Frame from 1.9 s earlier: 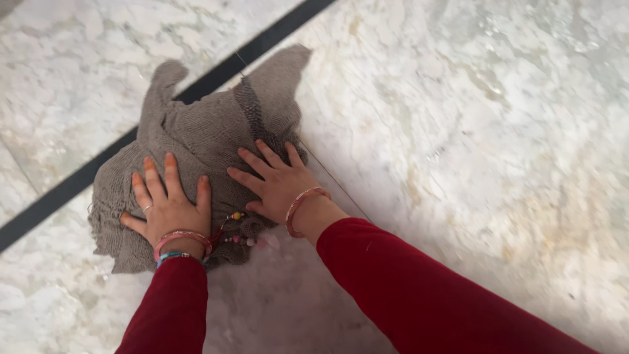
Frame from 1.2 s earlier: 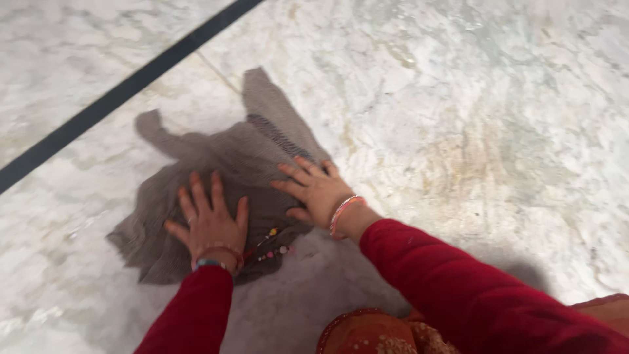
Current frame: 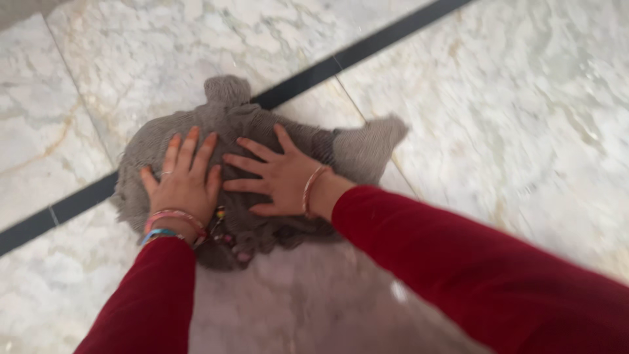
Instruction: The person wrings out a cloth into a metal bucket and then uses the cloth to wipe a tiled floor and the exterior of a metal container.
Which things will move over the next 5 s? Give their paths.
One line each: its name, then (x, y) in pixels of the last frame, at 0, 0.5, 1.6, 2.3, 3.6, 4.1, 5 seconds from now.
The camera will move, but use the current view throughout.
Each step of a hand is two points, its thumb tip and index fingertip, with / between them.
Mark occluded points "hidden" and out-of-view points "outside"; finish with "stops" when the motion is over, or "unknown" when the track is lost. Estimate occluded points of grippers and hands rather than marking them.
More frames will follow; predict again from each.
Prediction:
grey-brown cleaning cloth: (236, 172) (215, 96) outside outside (393, 134) (383, 162) (499, 109)
left hand: (217, 167)/(212, 135) (191, 88)/(184, 63) (368, 47)/(343, 14) (377, 41)/outside (355, 186)/(359, 163) (413, 238)/(384, 198) (536, 162)/(516, 127)
right hand: (253, 213)/(227, 186) (225, 123)/(207, 98) (368, 3)/outside (407, 3)/outside (370, 216)/(376, 174) (370, 171)/(359, 131) (515, 97)/(502, 69)

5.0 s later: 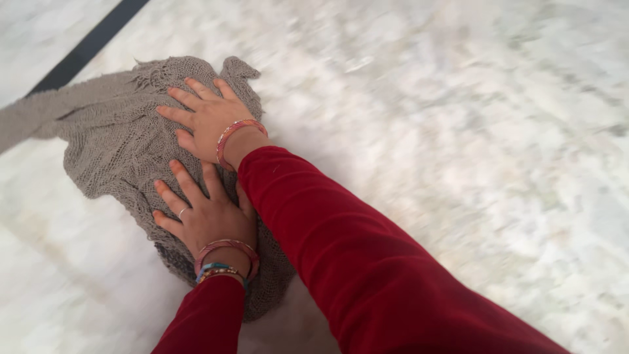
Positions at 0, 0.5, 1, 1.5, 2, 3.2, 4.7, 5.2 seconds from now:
grey-brown cleaning cloth: (162, 152) (375, 71) (471, 108) (383, 214) (383, 195) outside (488, 96) (343, 107)
left hand: (241, 182)/(204, 156) (423, 120)/(397, 88) (488, 180)/(475, 142) (404, 282)/(374, 247) (415, 238)/(378, 207) outside (454, 126)/(457, 71) (320, 151)/(300, 104)
right hand: (180, 131)/(161, 106) (396, 52)/(393, 20) (485, 104)/(501, 70) (374, 224)/(367, 189) (376, 175)/(355, 150) outside (499, 102)/(532, 72) (351, 112)/(366, 72)

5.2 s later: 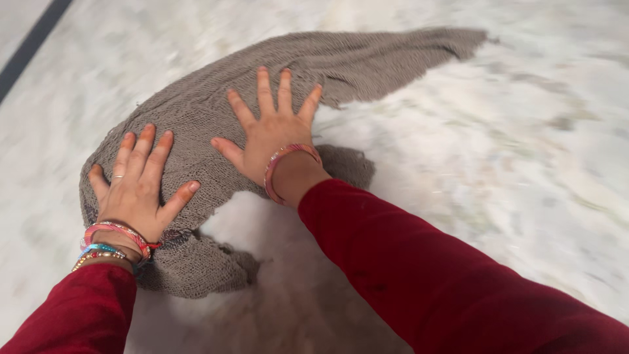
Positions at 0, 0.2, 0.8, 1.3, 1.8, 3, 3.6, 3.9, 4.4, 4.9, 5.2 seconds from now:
grey-brown cleaning cloth: (216, 133) (190, 162) (214, 223) (320, 239) (235, 201) outside outside outside outside outside (193, 344)
left hand: (199, 186)/(170, 136) (166, 234)/(123, 191) (260, 321)/(192, 297) outside/(305, 350) outside/(125, 335) outside outside outside outside outside outside
right hand: (217, 141)/(234, 89) (166, 181)/(173, 127) (242, 266)/(223, 211) outside/(362, 311) (200, 325)/(192, 263) outside outside outside outside outside outside

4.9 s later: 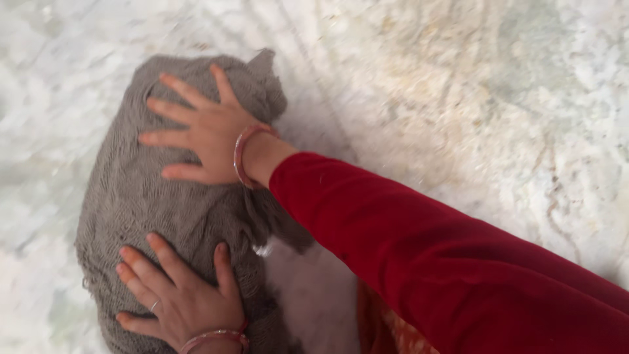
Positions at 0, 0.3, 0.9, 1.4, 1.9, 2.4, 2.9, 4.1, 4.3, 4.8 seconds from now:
grey-brown cleaning cloth: (182, 192) (224, 134) (376, 141) (320, 182) (309, 179) (362, 204) stops
steel milk can with wire handle: outside outside outside outside outside outside outside (488, 99) (503, 97) (486, 107)
left hand: (221, 247)/(149, 239) (300, 162)/(237, 133) (451, 177)/(435, 121) (369, 262)/(353, 213) (419, 290)/(408, 245) outside outside (492, 107)/(476, 112) (517, 106)/(490, 117) (496, 156)/(469, 157)
right hand: (167, 177)/(148, 139) (253, 68)/(241, 27) (496, 123)/(514, 90) (412, 239)/(439, 203) (469, 274)/(469, 235) outside outside (601, 218)/(614, 175) (605, 234)/outside (626, 255)/(611, 219)

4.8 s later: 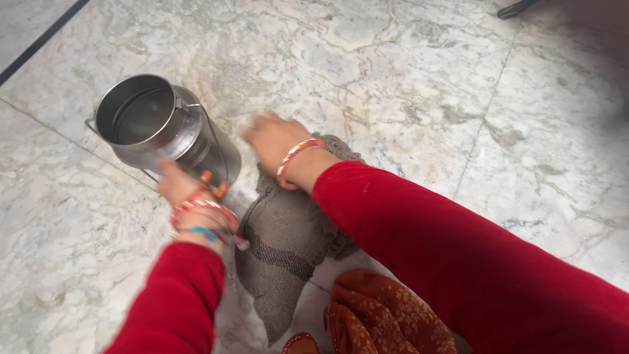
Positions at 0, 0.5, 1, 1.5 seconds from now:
grey-brown cleaning cloth: (293, 226) (302, 219) (294, 197) (280, 211)
left hand: (164, 158)/(183, 163) (311, 227)/(298, 195) (295, 204)/(267, 175) (305, 211)/(266, 184)
right hand: (264, 154)/(251, 144) (320, 174)/(319, 166) (305, 105)/(305, 95) (266, 171)/(260, 145)

